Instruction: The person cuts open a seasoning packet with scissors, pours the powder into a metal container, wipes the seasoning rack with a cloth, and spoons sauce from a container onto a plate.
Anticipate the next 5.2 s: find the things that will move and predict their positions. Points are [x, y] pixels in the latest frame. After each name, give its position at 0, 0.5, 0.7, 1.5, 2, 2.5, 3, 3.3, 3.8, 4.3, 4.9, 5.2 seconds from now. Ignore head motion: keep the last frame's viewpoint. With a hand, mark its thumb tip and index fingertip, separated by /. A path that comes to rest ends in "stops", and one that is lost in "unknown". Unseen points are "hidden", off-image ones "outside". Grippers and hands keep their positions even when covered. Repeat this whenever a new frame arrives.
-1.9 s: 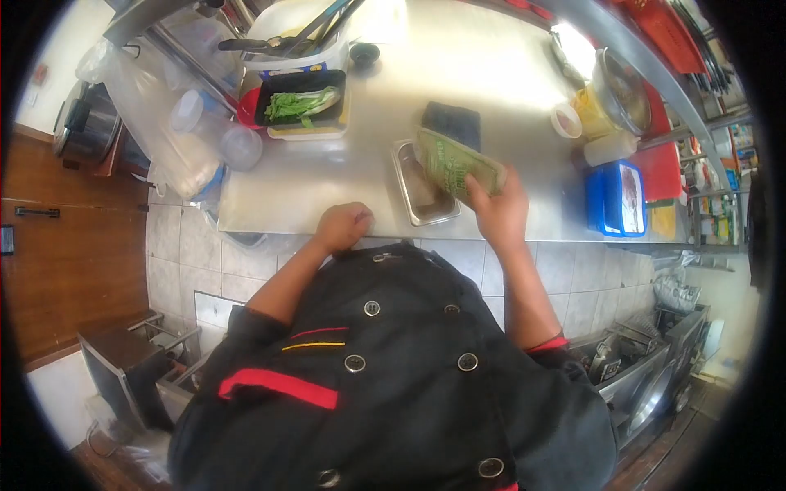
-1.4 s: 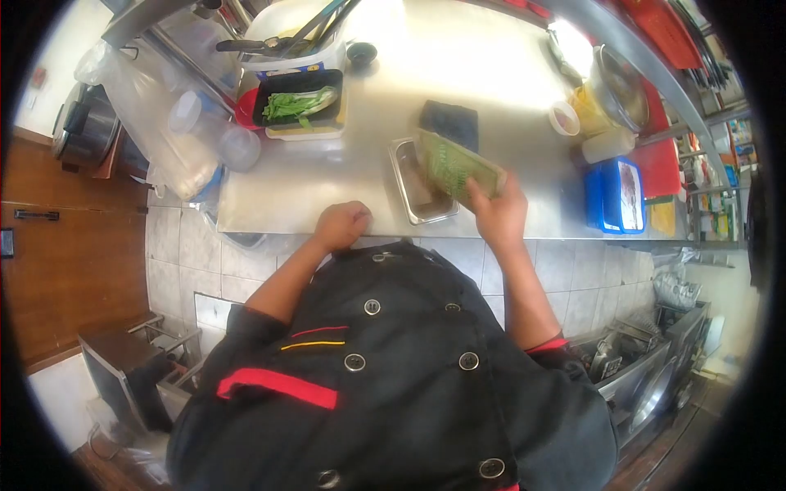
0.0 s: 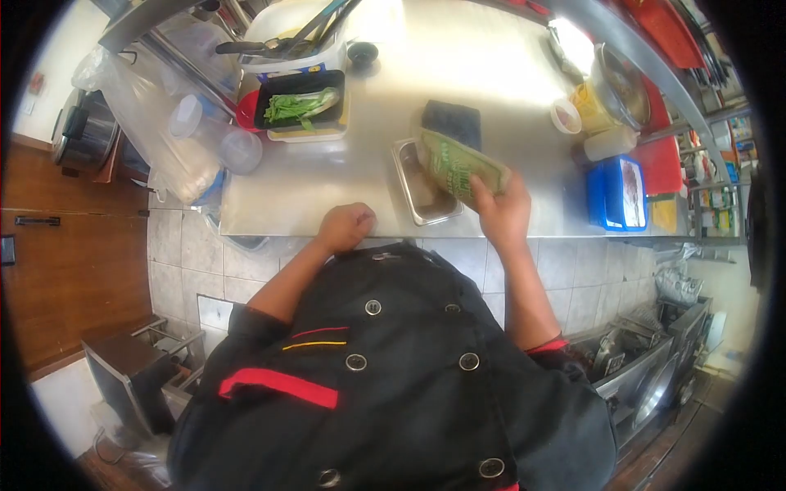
green-printed seasoning packet: [463, 167] [471, 174] [477, 183] [519, 201] [538, 214] [554, 237] [524, 309] [522, 345] [534, 326] [508, 226] [427, 121] [415, 110]
rectangular metal container: [425, 183] [425, 183] [425, 183] [425, 183] [424, 161] [401, 132] stops
dark blue folded cloth: [452, 124] [452, 124] [452, 124] [452, 124] [452, 124] [452, 124] [454, 121] [482, 187] [333, 207] [309, 215] [280, 165] [280, 165]
left hand: [372, 220]/[370, 219] [372, 220]/[370, 218] [373, 221]/[370, 219] [379, 220]/[374, 219] [409, 175]/[405, 183] [409, 182]/[405, 182] [488, 161]/[469, 124] [490, 235]/[494, 194] [342, 238]/[342, 213] [362, 216]/[359, 190] [365, 194]/[369, 171] [357, 195]/[361, 175]
right hand: [475, 179]/[494, 168] [487, 184]/[501, 175] [503, 191]/[505, 185] [517, 203]/[501, 210] [543, 215]/[528, 221] [559, 239]/[545, 243] [535, 306]/[513, 306] [524, 344]/[505, 342] [540, 339]/[528, 334] [519, 267]/[515, 244] [445, 143]/[461, 130] [438, 129]/[457, 111]

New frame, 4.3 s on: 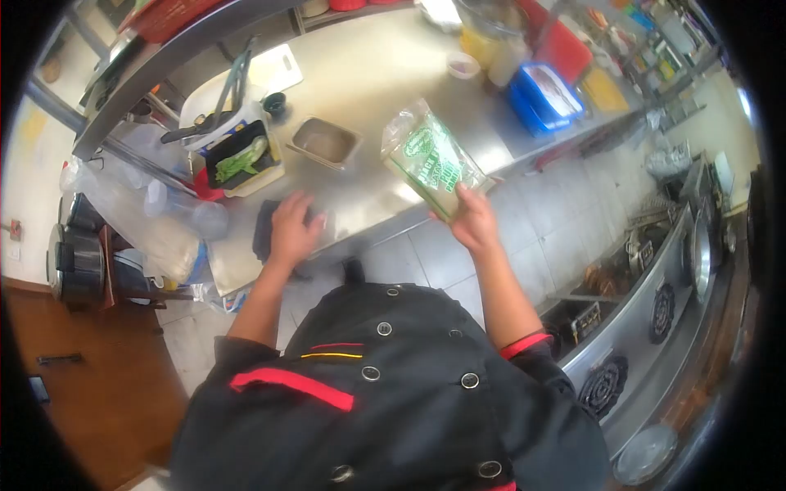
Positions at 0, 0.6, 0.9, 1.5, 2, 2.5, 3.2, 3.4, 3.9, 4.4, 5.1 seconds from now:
green-printed seasoning packet: [432, 160] [333, 120] [319, 116] [324, 114] [312, 112] [307, 109] [318, 115] [320, 116] [327, 110] [326, 114] [334, 111]
left hand: [317, 217]/[306, 198] [314, 201]/[310, 182] [309, 206]/[306, 189] [308, 210]/[307, 198] [307, 210]/[306, 199] [307, 211]/[307, 198] [308, 211]/[306, 201] [308, 211]/[307, 201] [323, 106]/[323, 87] [322, 102]/[328, 101] [318, 99]/[324, 97]
right hand: [461, 186]/[450, 172] [351, 128]/[361, 113] [339, 119]/[349, 100] [341, 114]/[352, 98] [330, 103]/[343, 89] [323, 101]/[331, 97] [337, 105]/[346, 97] [338, 107]/[347, 105] [334, 109]/[342, 104] [337, 114]/[351, 93] [332, 129]/[335, 119]

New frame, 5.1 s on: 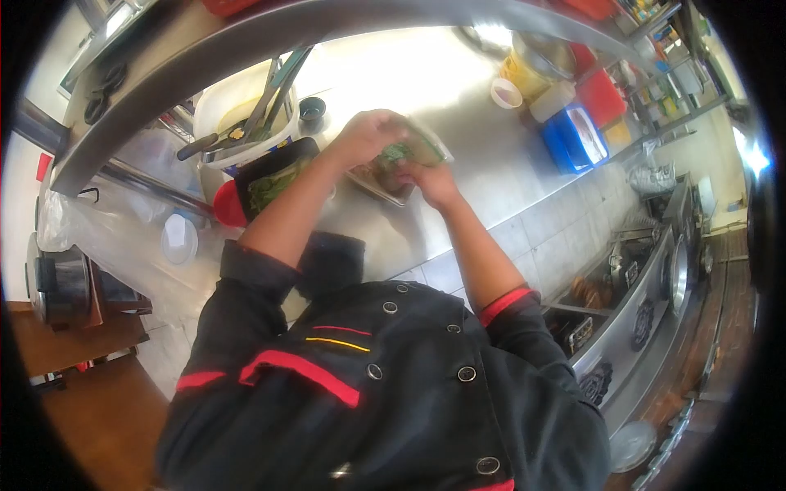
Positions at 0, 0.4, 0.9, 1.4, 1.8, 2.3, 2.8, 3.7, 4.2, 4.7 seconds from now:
green-printed seasoning packet: [411, 146] [410, 146] [412, 142] [401, 147] [416, 152] [411, 137] [413, 135] [402, 133] [400, 130] [394, 128]
left hand: [404, 134]/[405, 128] [389, 144]/[381, 138] [381, 147]/[377, 131] [367, 155]/[363, 139] [379, 157]/[381, 142] [376, 148]/[377, 138] [371, 148]/[367, 137] [350, 142]/[353, 134] stops
right hand: [403, 164]/[403, 150] [415, 160]/[412, 149] [434, 149]/[427, 139] [423, 155]/[414, 149] [440, 160]/[431, 151] [409, 149]/[405, 144] [409, 143]/[406, 138] [425, 140]/[418, 131] [425, 135]/[417, 128] [423, 126]/[410, 121]

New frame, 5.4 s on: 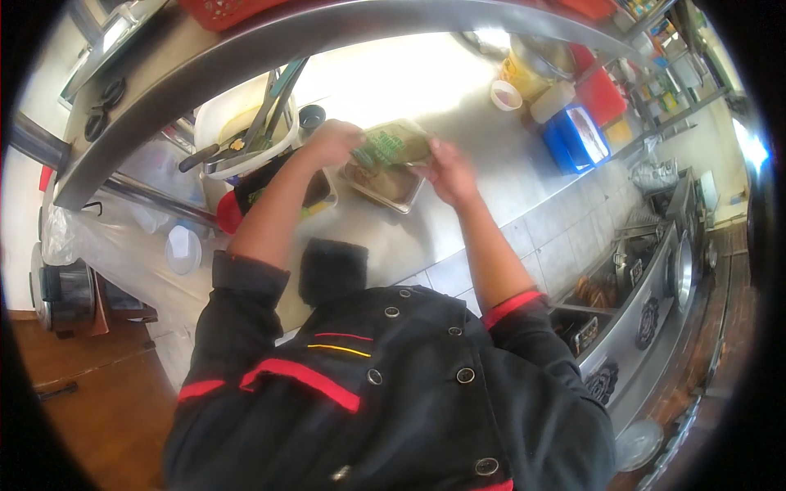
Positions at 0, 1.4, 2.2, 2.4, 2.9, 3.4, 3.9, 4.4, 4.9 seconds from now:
green-printed seasoning packet: [393, 146] [421, 157] [407, 144] [405, 144] [407, 150] [408, 148] [408, 149] [408, 144] [389, 149]
left hand: [364, 141]/[357, 140] [380, 161]/[377, 152] [366, 154]/[361, 149] [369, 154]/[364, 149] [371, 142]/[371, 139] [368, 132]/[367, 129] [370, 133]/[371, 134] [368, 128]/[372, 129] [360, 131]/[361, 131]
right hand: [431, 142]/[417, 139] [422, 168]/[418, 162] [442, 151]/[429, 158] [443, 146]/[428, 155] [448, 151]/[432, 159] [451, 156]/[435, 158] [427, 161]/[422, 154] [410, 156]/[406, 152] [383, 158]/[380, 166]

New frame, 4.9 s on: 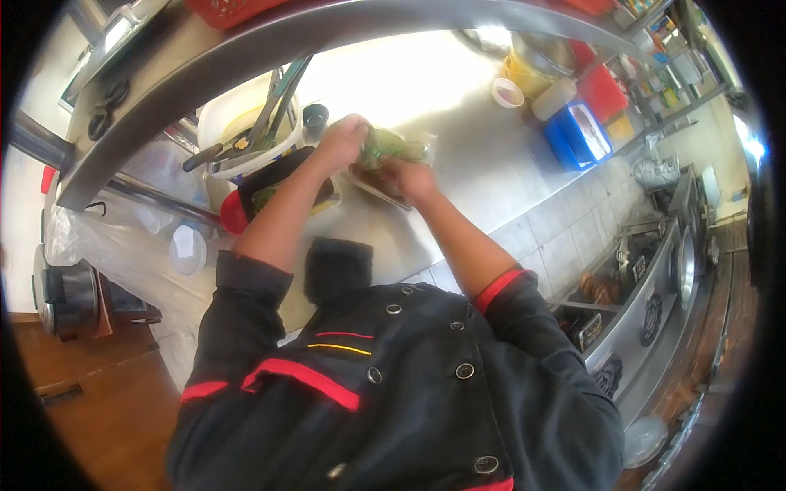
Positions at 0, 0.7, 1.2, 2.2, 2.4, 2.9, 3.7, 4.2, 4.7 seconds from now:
green-printed seasoning packet: [393, 147] [396, 144] [403, 146] [415, 152] [418, 152] [414, 146] [393, 135] [389, 130] [394, 135]
left hand: [364, 129]/[365, 129] [364, 124]/[366, 124] [373, 129]/[375, 128] [408, 141]/[406, 135] [407, 145]/[408, 138] [405, 138]/[398, 127] [374, 129]/[366, 119] [366, 128]/[359, 116] [369, 128]/[365, 121]
right hand: [387, 156]/[384, 164] [401, 151]/[397, 155] [437, 149]/[427, 158] [410, 172]/[411, 161] [409, 169]/[409, 157] [418, 153]/[416, 147] [430, 135]/[419, 142] [409, 151]/[404, 155] [394, 148]/[393, 146]

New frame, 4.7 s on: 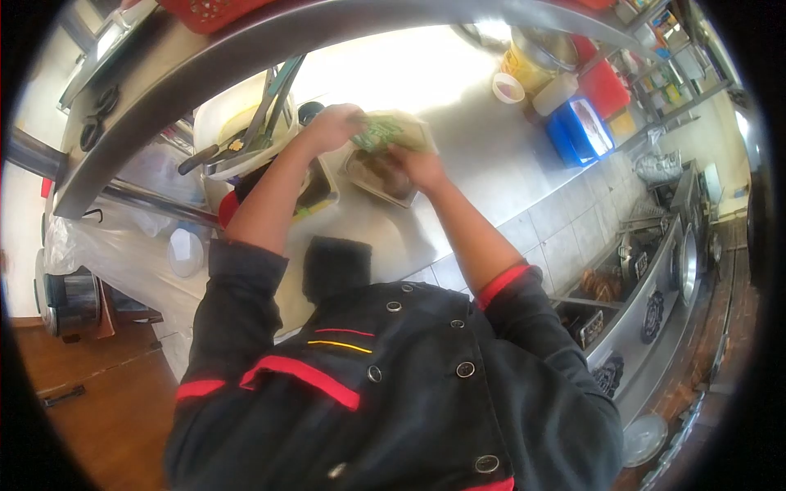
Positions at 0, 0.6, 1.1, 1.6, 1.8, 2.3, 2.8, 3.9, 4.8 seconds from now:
green-printed seasoning packet: [391, 133] [383, 130] [394, 134] [429, 141] [429, 145] [432, 146] [433, 143] [403, 129] [402, 125]
left hand: [365, 126]/[362, 118] [359, 128]/[352, 118] [363, 131]/[363, 120] [382, 151]/[383, 144] [386, 157]/[386, 151] [393, 161]/[391, 154] [386, 156]/[386, 146] [358, 150]/[359, 140] [355, 141]/[354, 132]
right hand: [391, 146]/[390, 144] [424, 125]/[410, 135] [412, 135]/[404, 136] [449, 154]/[437, 150] [437, 159]/[431, 155] [415, 172]/[415, 173] [441, 162]/[438, 162] [414, 143]/[410, 141] [414, 141]/[409, 144]

